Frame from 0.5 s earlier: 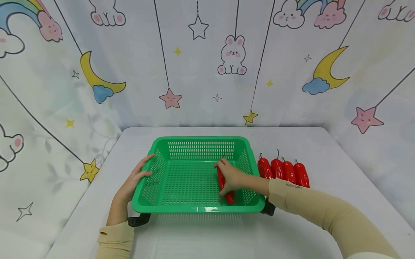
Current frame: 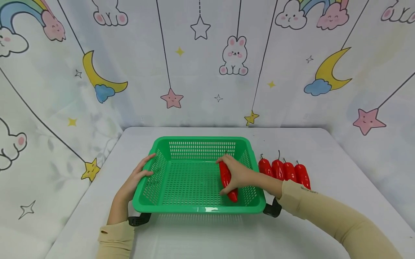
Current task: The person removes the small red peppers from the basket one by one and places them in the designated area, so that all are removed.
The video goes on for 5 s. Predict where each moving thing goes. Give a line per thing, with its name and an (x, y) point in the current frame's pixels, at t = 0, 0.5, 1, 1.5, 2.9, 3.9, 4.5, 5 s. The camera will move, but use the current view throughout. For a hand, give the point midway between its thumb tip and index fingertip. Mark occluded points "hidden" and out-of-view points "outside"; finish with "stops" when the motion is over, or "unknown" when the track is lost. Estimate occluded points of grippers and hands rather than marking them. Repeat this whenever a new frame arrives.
small red pepper: (228, 181) (232, 176) (243, 174) (260, 172) (310, 175) (321, 177) (317, 181) (315, 182)
right hand: (218, 178) (222, 173) (233, 170) (251, 168) (301, 169) (313, 170) (310, 175) (306, 173)

